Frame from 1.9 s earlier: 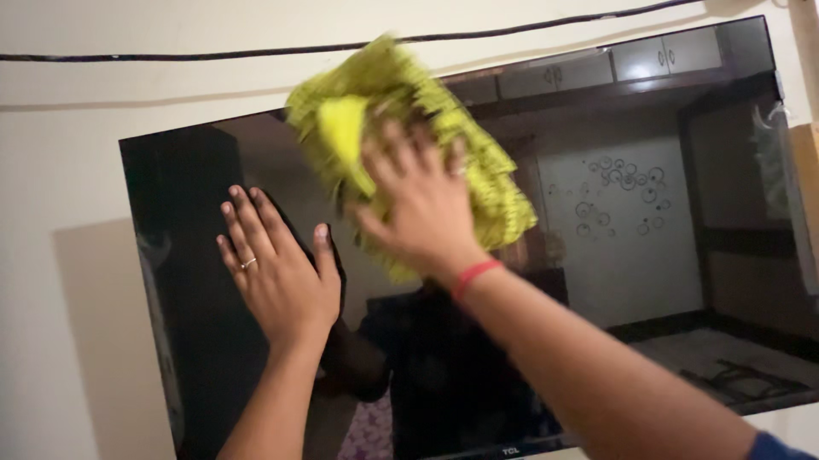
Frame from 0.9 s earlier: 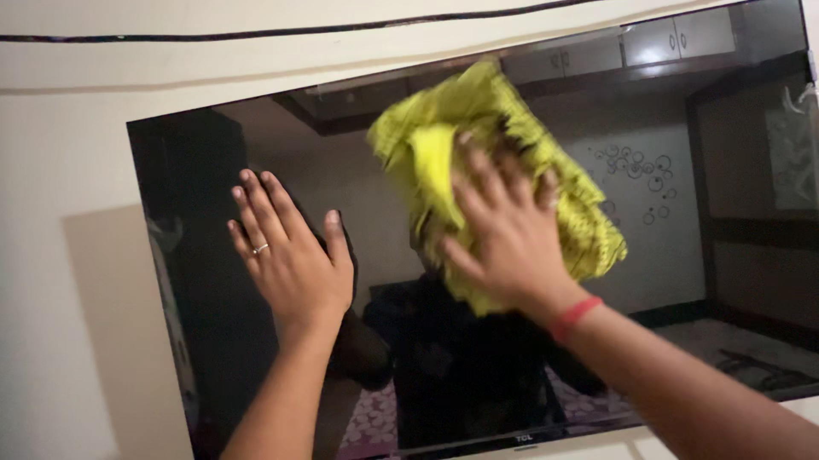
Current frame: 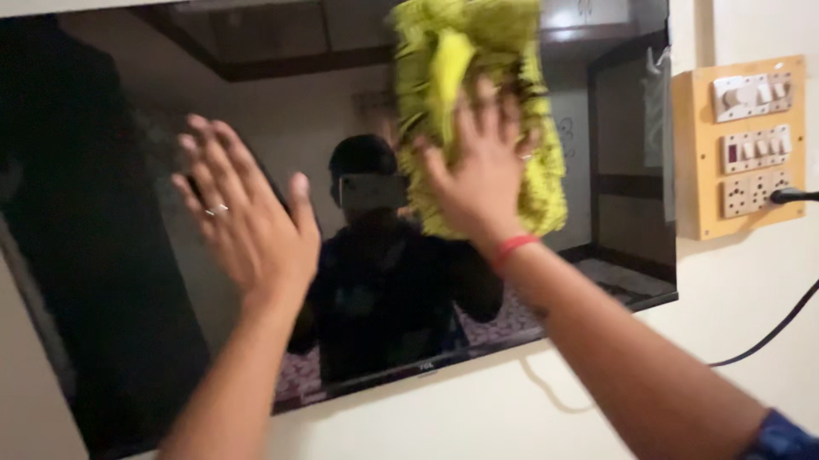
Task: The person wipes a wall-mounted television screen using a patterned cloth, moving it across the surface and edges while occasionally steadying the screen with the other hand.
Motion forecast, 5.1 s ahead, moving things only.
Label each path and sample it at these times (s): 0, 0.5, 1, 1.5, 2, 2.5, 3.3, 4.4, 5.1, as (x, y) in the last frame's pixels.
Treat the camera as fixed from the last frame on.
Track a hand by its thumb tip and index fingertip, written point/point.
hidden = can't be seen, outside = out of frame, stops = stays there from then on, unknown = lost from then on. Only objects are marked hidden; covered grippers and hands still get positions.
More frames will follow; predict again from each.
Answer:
yellow-green patterned cloth: (479, 118) (489, 228) (528, 111) (500, 284) (609, 244) (427, 357) (575, 324) (568, 298) (537, 317)
left hand: (294, 174)/(211, 127) (354, 215)/(293, 160) (354, 218)/(290, 161) (354, 223)/(289, 166) (352, 225)/(287, 169) (347, 235)/(286, 181) (319, 386)/(251, 350) (316, 365)/(339, 310) (373, 380)/(372, 326)
right hand: (424, 145)/(461, 92) (448, 267)/(462, 208) (470, 137)/(515, 85) (470, 330)/(478, 270) (552, 265)/(602, 224) (371, 414)/(402, 340) (498, 359)/(558, 298) (536, 340)/(536, 309) (522, 362)/(516, 334)

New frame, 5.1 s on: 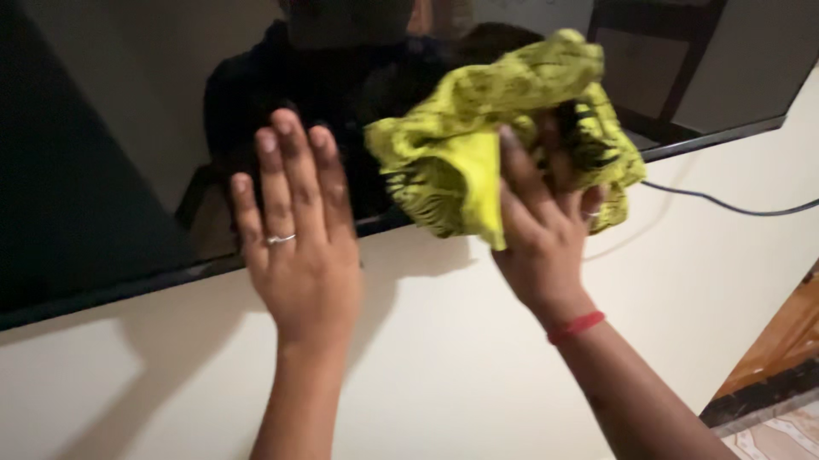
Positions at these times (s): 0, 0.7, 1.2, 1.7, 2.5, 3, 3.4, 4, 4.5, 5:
yellow-green patterned cloth: (512, 141) (497, 163) (605, 196) (480, 221) (659, 186) (524, 215) (666, 165) (477, 200) (584, 179) (464, 248)
left hand: (320, 195)/(313, 128) (306, 228)/(243, 154) (308, 269)/(241, 196) (318, 290)/(239, 229) (342, 288)/(259, 242) (421, 280)/(380, 223) (369, 277)/(352, 214) (332, 271)/(307, 217) (201, 302)/(127, 240) (160, 336)/(5, 314)
right hand: (487, 191)/(486, 158) (498, 239)/(485, 185) (576, 238)/(578, 205) (489, 270)/(456, 232) (610, 232)/(615, 194) (524, 274)/(507, 221) (609, 226)/(627, 182) (462, 277)/(450, 218) (519, 241)/(537, 208) (455, 292)/(432, 251)

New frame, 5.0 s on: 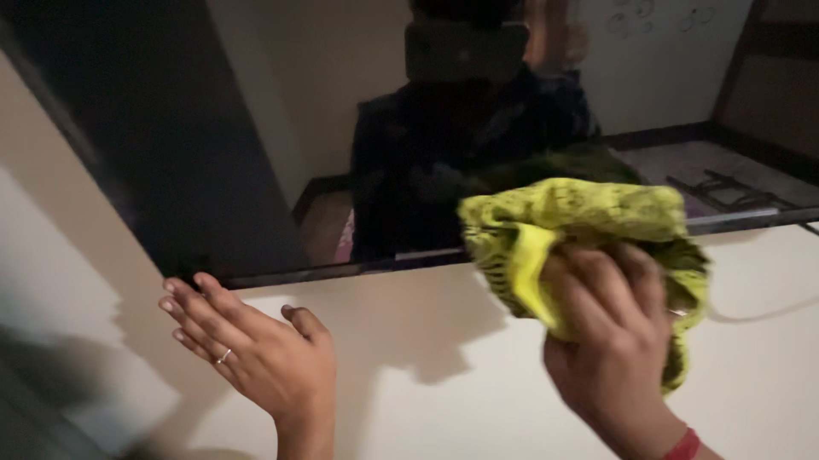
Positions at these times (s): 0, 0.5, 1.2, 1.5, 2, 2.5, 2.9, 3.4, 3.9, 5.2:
yellow-green patterned cloth: (586, 262) (392, 259) (315, 223) (274, 185) (279, 229) (447, 249) (596, 253) outside (734, 304) outside
left hand: (288, 314)/(192, 280) (275, 308)/(183, 277) (274, 281)/(184, 264) (258, 283)/(158, 270) (262, 295)/(208, 289) (319, 279)/(274, 240) (389, 273)/(381, 223) (450, 286)/(449, 240) (538, 291)/(549, 241) (579, 290)/(627, 239)
right hand: (571, 307)/(551, 262) (362, 305)/(305, 247) (241, 285)/(195, 245) (196, 253)/(153, 210) (191, 322)/(212, 297) (380, 290)/(332, 250) (587, 285)/(504, 229) (809, 279)/(753, 211) (721, 347)/(673, 244) outside

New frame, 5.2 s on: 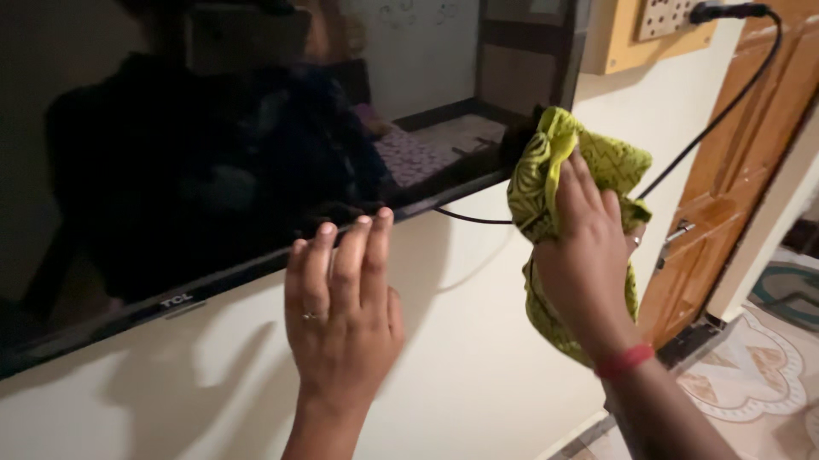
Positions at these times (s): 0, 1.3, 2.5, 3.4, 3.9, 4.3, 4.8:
yellow-green patterned cloth: (578, 224) (580, 128) (376, 97) (499, 43) (299, 138) (447, 24) (353, 143)
left hand: (362, 273)/(385, 215) (338, 281)/(343, 232) (239, 284)/(146, 182) (262, 280)/(151, 177) (188, 263)/(142, 183) (248, 278)/(118, 193) (176, 257)/(120, 178)
right hand: (561, 250)/(563, 166) (572, 146)/(577, 49) (274, 161)/(339, 31) (445, 27)/outside (208, 188)/(231, 90) outside (271, 172)/(322, 90)

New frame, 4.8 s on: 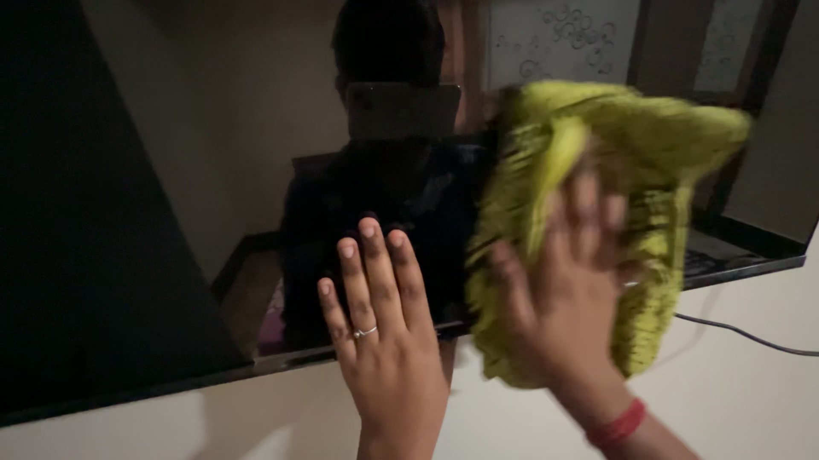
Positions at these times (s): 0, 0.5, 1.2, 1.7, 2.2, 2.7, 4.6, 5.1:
yellow-green patterned cloth: (591, 224) (632, 241) (629, 243) (658, 234) (680, 231) (490, 228) hidden outside
left hand: (403, 304)/(388, 235) (432, 316)/(401, 239) (428, 299)/(402, 225) (343, 293)/(389, 225) (315, 303)/(366, 224) (366, 279)/(371, 217) outside outside
right hand: (505, 242)/(562, 172) (542, 275)/(590, 198) (541, 263)/(598, 196) (581, 264)/(632, 194) (674, 187)/(731, 148) (403, 285)/(420, 207) unknown

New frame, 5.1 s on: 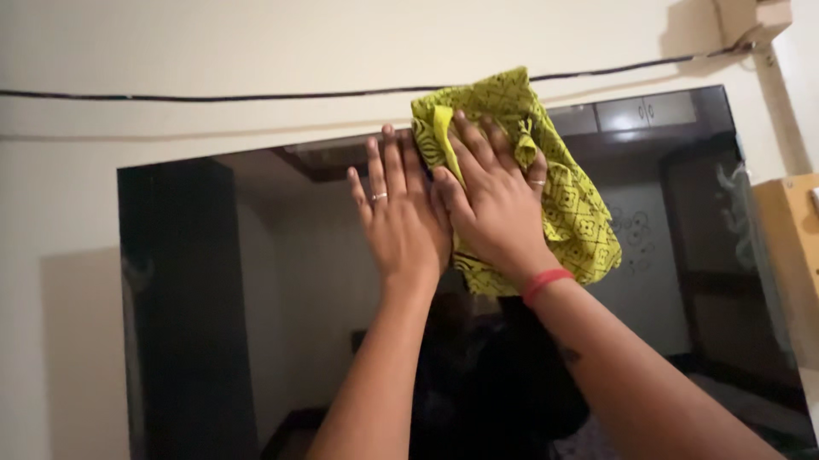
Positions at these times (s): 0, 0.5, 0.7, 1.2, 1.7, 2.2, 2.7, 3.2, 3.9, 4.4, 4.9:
yellow-green patterned cloth: (514, 185) (667, 177) (672, 180) (502, 268) (615, 233) (544, 277) (696, 242) (515, 214) (686, 171) (614, 252) (552, 311)
left hand: (437, 177)/(401, 135) (448, 182)/(405, 134) (446, 180)/(403, 134) (397, 211)/(368, 154) (438, 237)/(396, 187) (464, 274)/(434, 221) (462, 275)/(432, 223) (442, 282)/(414, 230) (435, 273)/(406, 221) stops
right hand: (445, 175)/(453, 132) (608, 142)/(626, 106) (603, 149)/(636, 109) (423, 274)/(437, 216) (539, 230)/(561, 181) (481, 287)/(493, 233) (637, 222)/(674, 182) (450, 228)/(457, 185) (616, 151)/(658, 112) (549, 222)/(601, 185) (482, 328)/(488, 268)

